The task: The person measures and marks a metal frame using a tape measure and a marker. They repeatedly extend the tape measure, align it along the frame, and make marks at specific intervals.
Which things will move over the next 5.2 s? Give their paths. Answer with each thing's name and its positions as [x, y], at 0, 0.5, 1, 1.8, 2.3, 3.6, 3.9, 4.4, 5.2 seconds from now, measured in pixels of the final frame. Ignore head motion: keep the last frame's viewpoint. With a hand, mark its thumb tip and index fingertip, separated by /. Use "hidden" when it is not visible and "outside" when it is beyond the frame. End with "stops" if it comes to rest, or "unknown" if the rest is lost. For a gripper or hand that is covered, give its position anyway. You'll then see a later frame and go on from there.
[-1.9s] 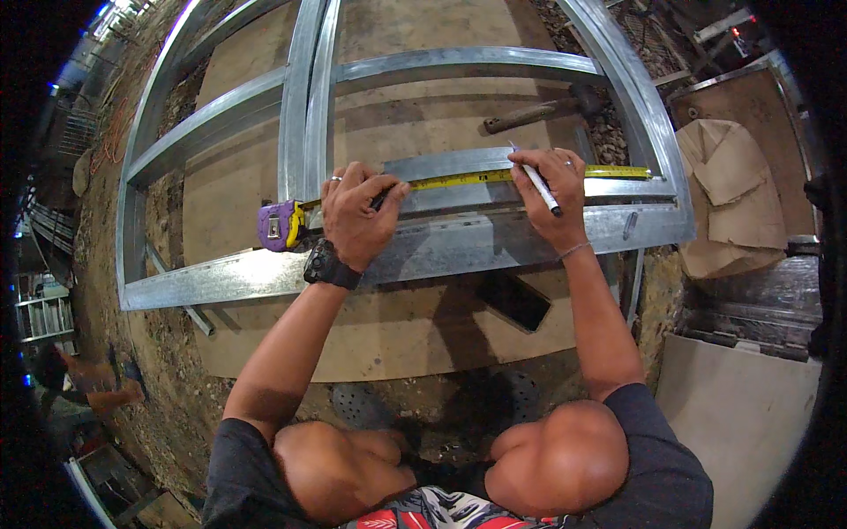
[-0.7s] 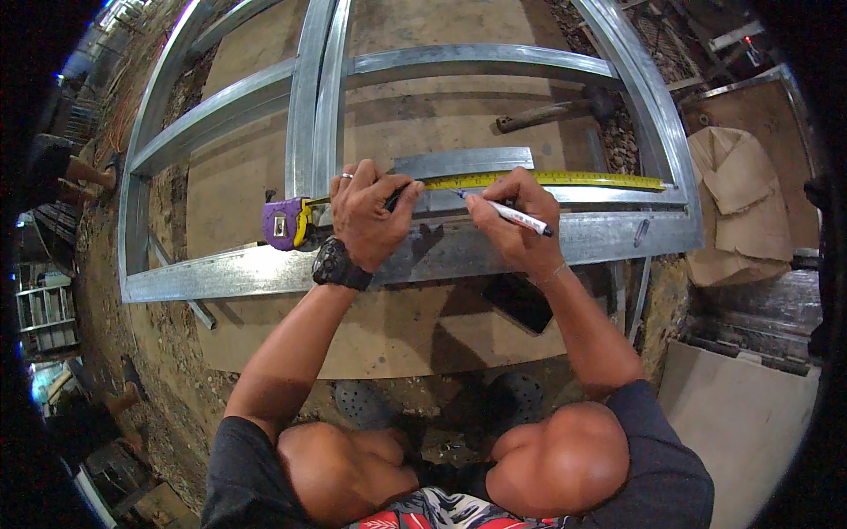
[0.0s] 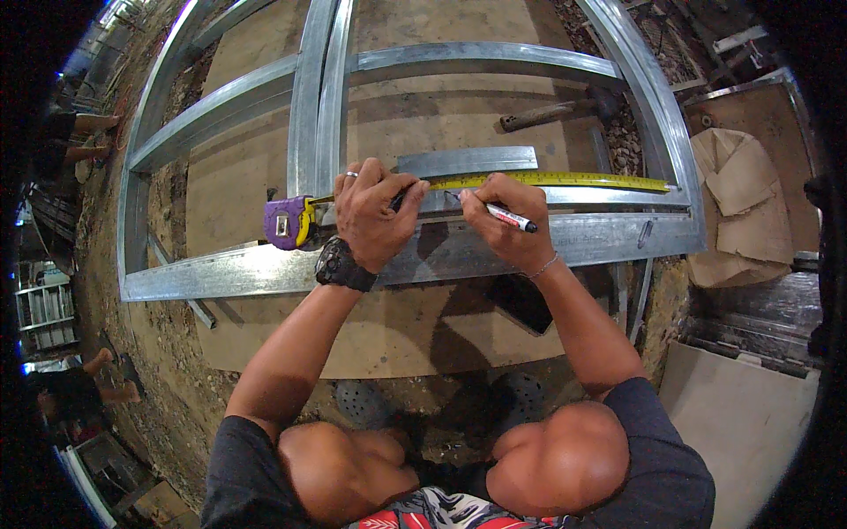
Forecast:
white marker pen: [504, 214] [541, 180] [528, 185] [537, 184] [538, 185] [540, 187] stops
left hand: [420, 186]/[414, 183] [419, 187]/[412, 184] [413, 185]/[406, 174] [360, 196]/[363, 187] [365, 193]/[371, 180] [438, 239]/[425, 194] [428, 236]/[412, 195] [408, 235]/[391, 201] [407, 234]/[391, 200]
right hand: [463, 196]/[485, 207] [509, 161]/[512, 143] [506, 179]/[501, 163] [508, 175]/[506, 159] [512, 177]/[507, 162] stops

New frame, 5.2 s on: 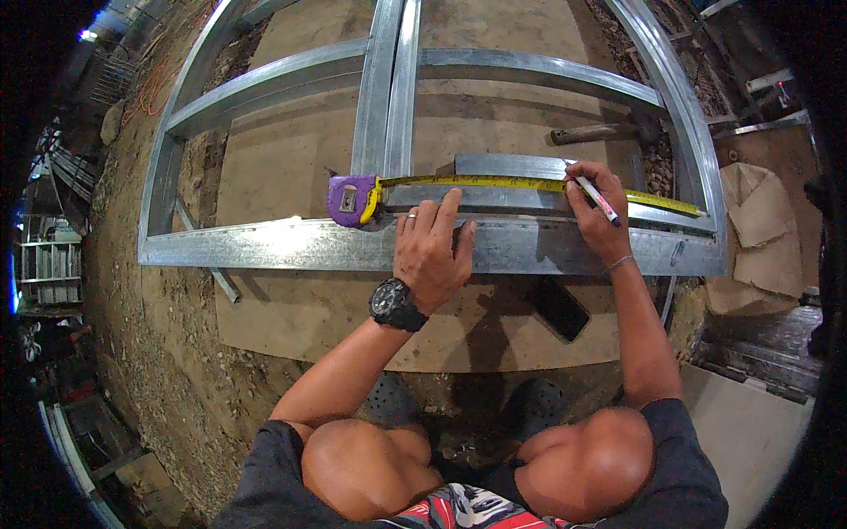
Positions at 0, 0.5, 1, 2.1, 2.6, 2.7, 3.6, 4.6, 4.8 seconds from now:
purple and yellow tape measure: [355, 200] [373, 191] stops
white marker pen: [597, 200] [601, 200] [599, 200] [521, 217] [510, 221] [511, 221] [659, 99] [518, 197] [524, 199]
left hand: [468, 227]/[457, 191] [400, 180]/[398, 173] [394, 179]/[391, 175] [394, 182]/[391, 178] [396, 182]/[393, 180] [396, 182]/[392, 180] [400, 182]/[395, 178] [392, 176]/[385, 172] [395, 179]/[389, 178]
right hand: [572, 184]/[571, 172] [575, 185]/[574, 172] [575, 186]/[574, 172] [478, 197]/[498, 207] [476, 199]/[493, 210] [475, 199]/[493, 210] [679, 68]/[627, 68] [480, 186]/[501, 198] [485, 184]/[504, 196]

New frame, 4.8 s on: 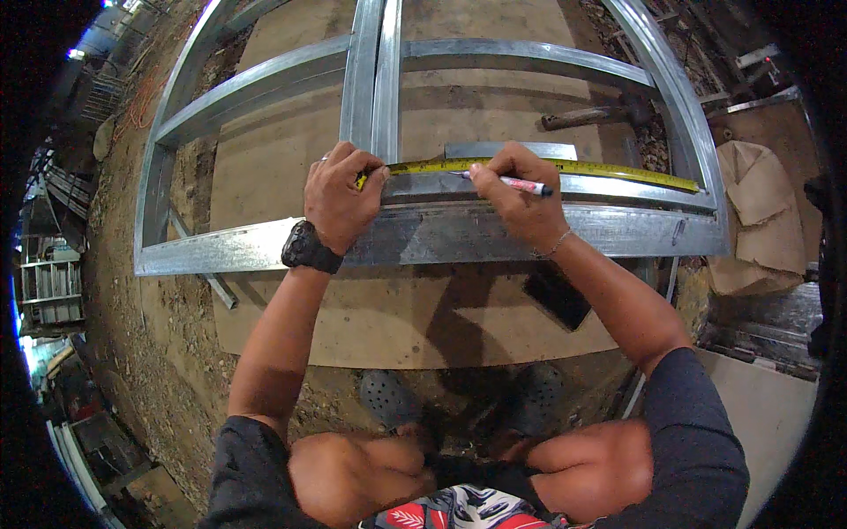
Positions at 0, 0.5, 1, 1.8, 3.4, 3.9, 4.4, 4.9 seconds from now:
purple and yellow tape measure: [359, 181] [356, 182] [359, 181] [359, 182] [350, 179] [350, 171] [340, 167] [340, 165]
white marker pen: [513, 183] [626, 111] [522, 168] [499, 194] [521, 172] [532, 167] [674, 200] [699, 218]
left hand: [381, 172]/[376, 172] [378, 172]/[373, 170] [379, 170]/[374, 168] [381, 171]/[376, 169] [368, 177]/[362, 175] [367, 167]/[362, 163] [359, 163]/[355, 162] [357, 161]/[353, 161]
right hand: [472, 170]/[493, 181] [607, 80]/[618, 99] [481, 154]/[499, 167] [464, 178]/[487, 186] [509, 179]/[499, 148] [520, 178]/[515, 148] [662, 186]/[671, 179] [698, 210]/[705, 195]

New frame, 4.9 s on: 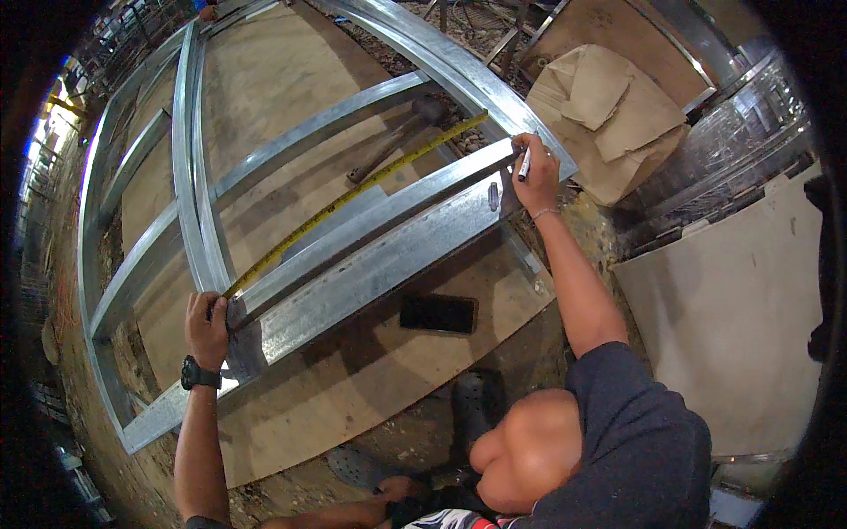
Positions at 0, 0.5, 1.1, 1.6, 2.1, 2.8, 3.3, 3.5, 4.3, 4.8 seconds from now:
white marker pen: [525, 163] [501, 179] [451, 209] [389, 249] [343, 277] [295, 321] [323, 273] [367, 206] [366, 212] [367, 217]
right hand: [521, 157]/[518, 139] [493, 169]/[484, 154] [440, 199]/[428, 186] [379, 244]/[356, 236] [342, 278]/[318, 269] [293, 322]/[271, 316] [305, 267]/[288, 255] [350, 212]/[338, 196] [354, 217]/[336, 202] [355, 222]/[335, 205]

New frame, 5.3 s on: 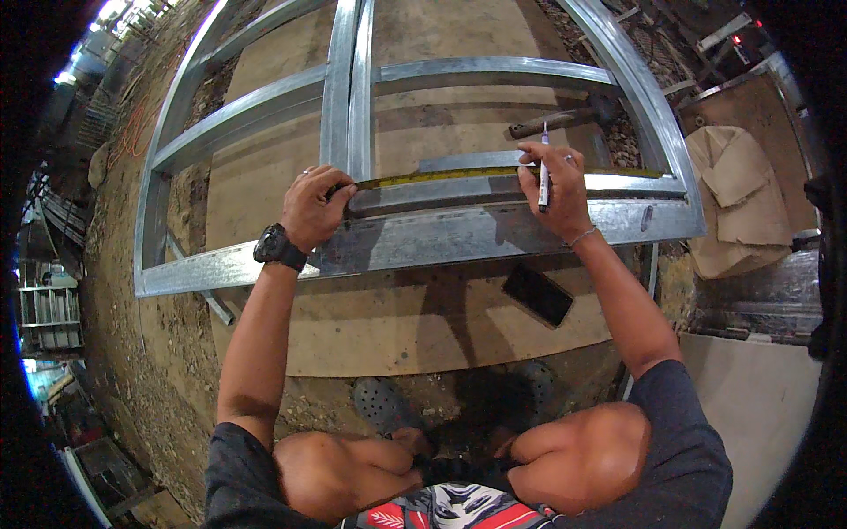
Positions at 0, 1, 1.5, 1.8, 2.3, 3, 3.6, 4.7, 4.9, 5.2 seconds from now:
white marker pen: [544, 175] [481, 230] [464, 228] [453, 227] [450, 228] [452, 225] [449, 217] [449, 215] [460, 214] [461, 216]
right hand: [525, 172]/[522, 145] [467, 222]/[461, 202] [451, 221]/[440, 201] [438, 221]/[427, 201] [437, 221]/[425, 203] [437, 220]/[426, 203] [434, 213]/[426, 196] [435, 211]/[426, 195] [440, 210]/[433, 193] [442, 212]/[435, 195]

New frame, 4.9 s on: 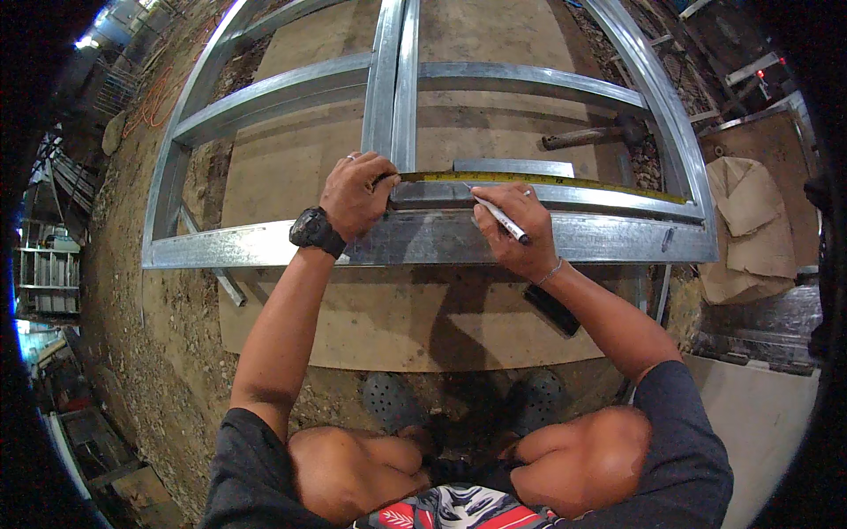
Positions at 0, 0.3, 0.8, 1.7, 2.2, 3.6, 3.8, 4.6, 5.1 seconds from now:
white marker pen: [500, 217] [501, 218] [502, 219] [489, 220] [478, 222] [533, 207] [564, 189] [539, 182] [513, 174]
left hand: [393, 179]/[390, 179] [391, 180]/[388, 176] [390, 180]/[386, 177] [394, 179]/[387, 178] [391, 181]/[388, 181] [394, 181]/[390, 178] [393, 179]/[387, 178] [381, 178]/[373, 170] [365, 183]/[355, 165]
right hand: [480, 211]/[476, 193] [482, 213]/[478, 195] [482, 212]/[478, 195] [470, 214]/[464, 195] [461, 218]/[455, 199] [507, 192]/[509, 164] [548, 178]/[549, 150] [533, 180]/[526, 155] [510, 188]/[513, 153]

